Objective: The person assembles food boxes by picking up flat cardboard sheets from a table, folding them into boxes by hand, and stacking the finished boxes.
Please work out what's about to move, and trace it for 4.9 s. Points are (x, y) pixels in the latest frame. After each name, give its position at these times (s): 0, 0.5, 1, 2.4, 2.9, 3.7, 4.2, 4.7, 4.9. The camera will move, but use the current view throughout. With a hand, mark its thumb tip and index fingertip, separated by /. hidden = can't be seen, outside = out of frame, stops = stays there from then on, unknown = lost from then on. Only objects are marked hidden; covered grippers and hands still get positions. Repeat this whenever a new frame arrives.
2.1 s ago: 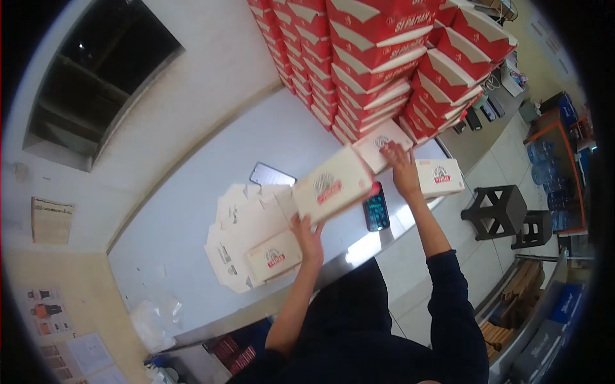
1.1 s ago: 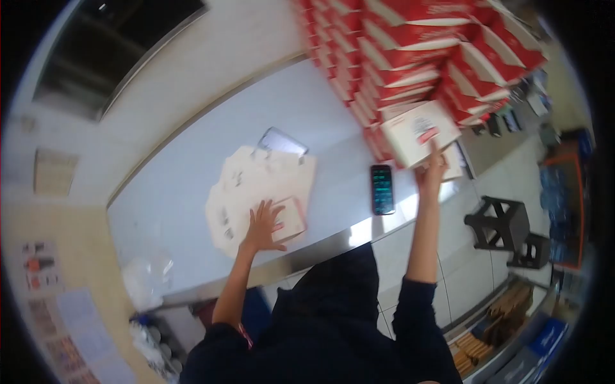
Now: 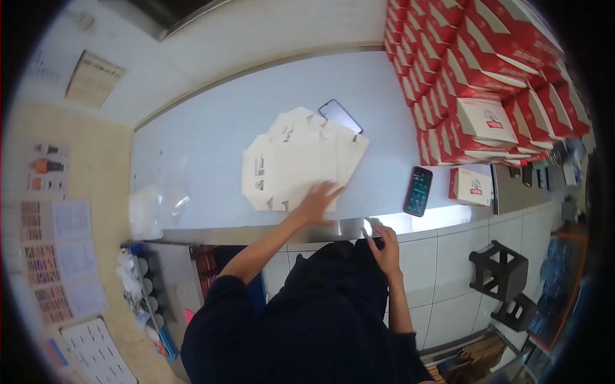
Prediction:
red and white cardboard box blank: (288, 176) (279, 187) (276, 174) (488, 298) (569, 262) (585, 237) hidden hidden hidden
left hand: (334, 218)/(342, 187) (298, 202)/(298, 198) (265, 173)/(264, 170) (490, 323)/(489, 319) (561, 277)/(559, 275) (575, 250)/(574, 246) (579, 254)/(577, 252) (584, 249)/(583, 247) (588, 237)/(588, 240)
right hand: (372, 236)/(376, 224) (324, 216)/(318, 204) (302, 167)/(298, 161) (500, 285)/(490, 271) (548, 305)/(559, 294) (570, 258)/(572, 254) (578, 260)/(581, 250) (584, 256)/(585, 249) unknown

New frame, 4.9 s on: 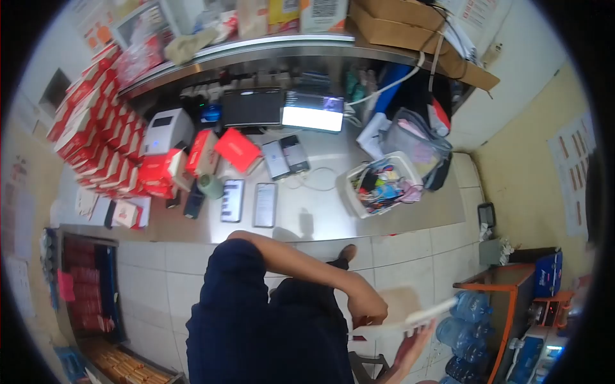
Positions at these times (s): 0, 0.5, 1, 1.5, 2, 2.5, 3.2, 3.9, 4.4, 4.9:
red and white cardboard box blank: (396, 315) (472, 167) (385, 159) (352, 246) (278, 341) (247, 347) (141, 300) (89, 232) (100, 222) (98, 226)
left hand: (352, 327)/(363, 332) (480, 154)/(483, 156) (451, 155)/(438, 144) (377, 279)/(369, 256) outside/(269, 365) outside (109, 330)/(105, 331) (64, 239)/(66, 238) (81, 225)/(81, 222) (79, 223)/(77, 219)
right hand: (422, 326)/(423, 315) (480, 186)/(489, 173) (442, 170)/(438, 159) (417, 250)/(403, 233) (303, 323)/(294, 329) (209, 346)/(202, 357) (103, 287)/(100, 287) (79, 214)/(80, 215) (89, 212)/(88, 204) (89, 218)/(88, 209)

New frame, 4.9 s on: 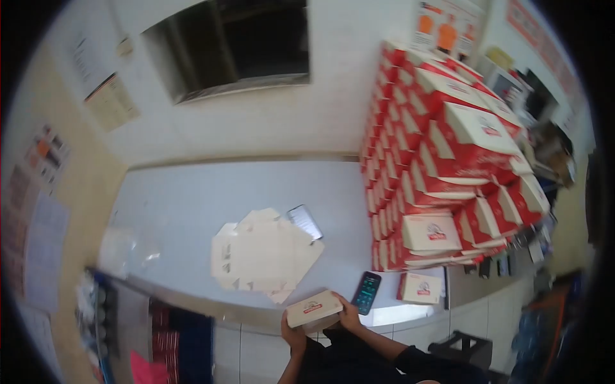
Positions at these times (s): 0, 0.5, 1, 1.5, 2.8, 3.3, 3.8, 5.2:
red and white cardboard box blank: (314, 311) (313, 314) (311, 315) (311, 312) (365, 300) (432, 227) (432, 227) hidden
red and white cardboard box blank: (258, 253) (258, 253) (258, 253) (258, 253) (257, 257) (263, 261) (284, 382) outside
left hand: (298, 318)/(287, 311) (305, 327)/(292, 317) (302, 336)/(299, 322) (290, 325)/(286, 319) (280, 287)/(275, 272) (266, 277)/(268, 273) (296, 369)/(306, 362) outside
right hand: (340, 308)/(334, 293) (335, 324)/(337, 297) (333, 327)/(326, 310) (325, 326)/(318, 317) (375, 316)/(372, 293) (349, 303)/(346, 277) (305, 374)/(295, 370) outside

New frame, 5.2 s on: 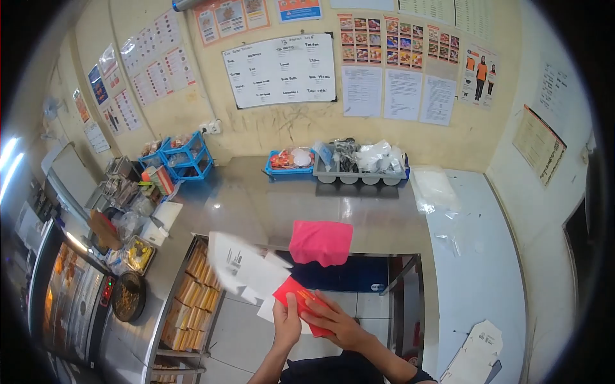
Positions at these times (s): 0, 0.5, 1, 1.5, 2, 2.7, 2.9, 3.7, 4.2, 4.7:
red and white cardboard box blank: (264, 283) (315, 215) (343, 219) (342, 180) (333, 165) (343, 183) (343, 191) (345, 198) (350, 203) (352, 209)
left hand: (289, 292)/(299, 289) (330, 235)/(328, 230) (344, 238)/(349, 233) (342, 179)/(349, 168) (336, 154)/(336, 151) (338, 170)/(342, 176) (327, 182)/(338, 184) (332, 187)/(337, 182) (335, 191)/(332, 185) (336, 210)/(333, 205)
right hand: (314, 333)/(303, 315) (355, 224)/(345, 218) (353, 213)/(350, 210) (361, 169)/(357, 156) (351, 162)/(350, 144) (359, 173)/(357, 161) (349, 193)/(349, 176) (368, 181)/(365, 176) (365, 189)/(363, 180) (370, 200)/(371, 192)

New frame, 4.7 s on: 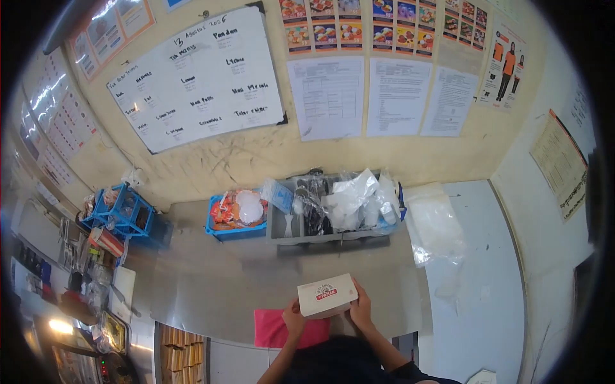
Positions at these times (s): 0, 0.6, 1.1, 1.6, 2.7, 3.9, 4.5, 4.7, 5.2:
red and white cardboard box blank: (327, 296) (328, 298) (327, 300) (326, 296) outside outside hidden hidden hidden
left hand: (304, 305)/(300, 297) (305, 309)/(302, 297) (313, 319)/(306, 296) (310, 316)/(309, 301) outside outside unknown
right hand: (351, 294)/(353, 279) (352, 305)/(353, 287) (348, 315)/(347, 290) (350, 308)/(345, 295) outside outside unknown

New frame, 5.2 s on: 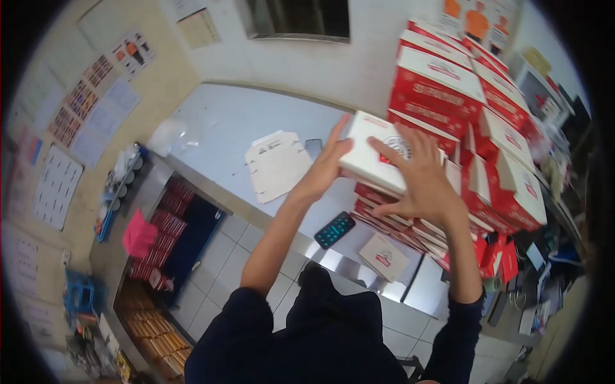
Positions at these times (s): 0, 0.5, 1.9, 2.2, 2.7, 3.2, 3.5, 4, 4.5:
red and white cardboard box blank: (279, 166) (279, 166) (276, 168) (273, 140) (284, 230) (338, 376) (393, 376) (476, 346) (499, 343)
left hand: (350, 140)/(348, 121) (352, 144)/(363, 133) (278, 192)/(277, 193) (264, 160)/(266, 155) (253, 254)/(258, 245) (340, 379)/(344, 377) (383, 383)/(382, 382) (471, 360)/(471, 350) (491, 357)/(488, 349)
right hand: (377, 208)/(376, 147) (376, 164)/(376, 136) (318, 213)/(311, 204) (286, 201)/(283, 186) (294, 269)/(286, 258) outside outside (494, 327)/(494, 323) (515, 296)/(519, 289)

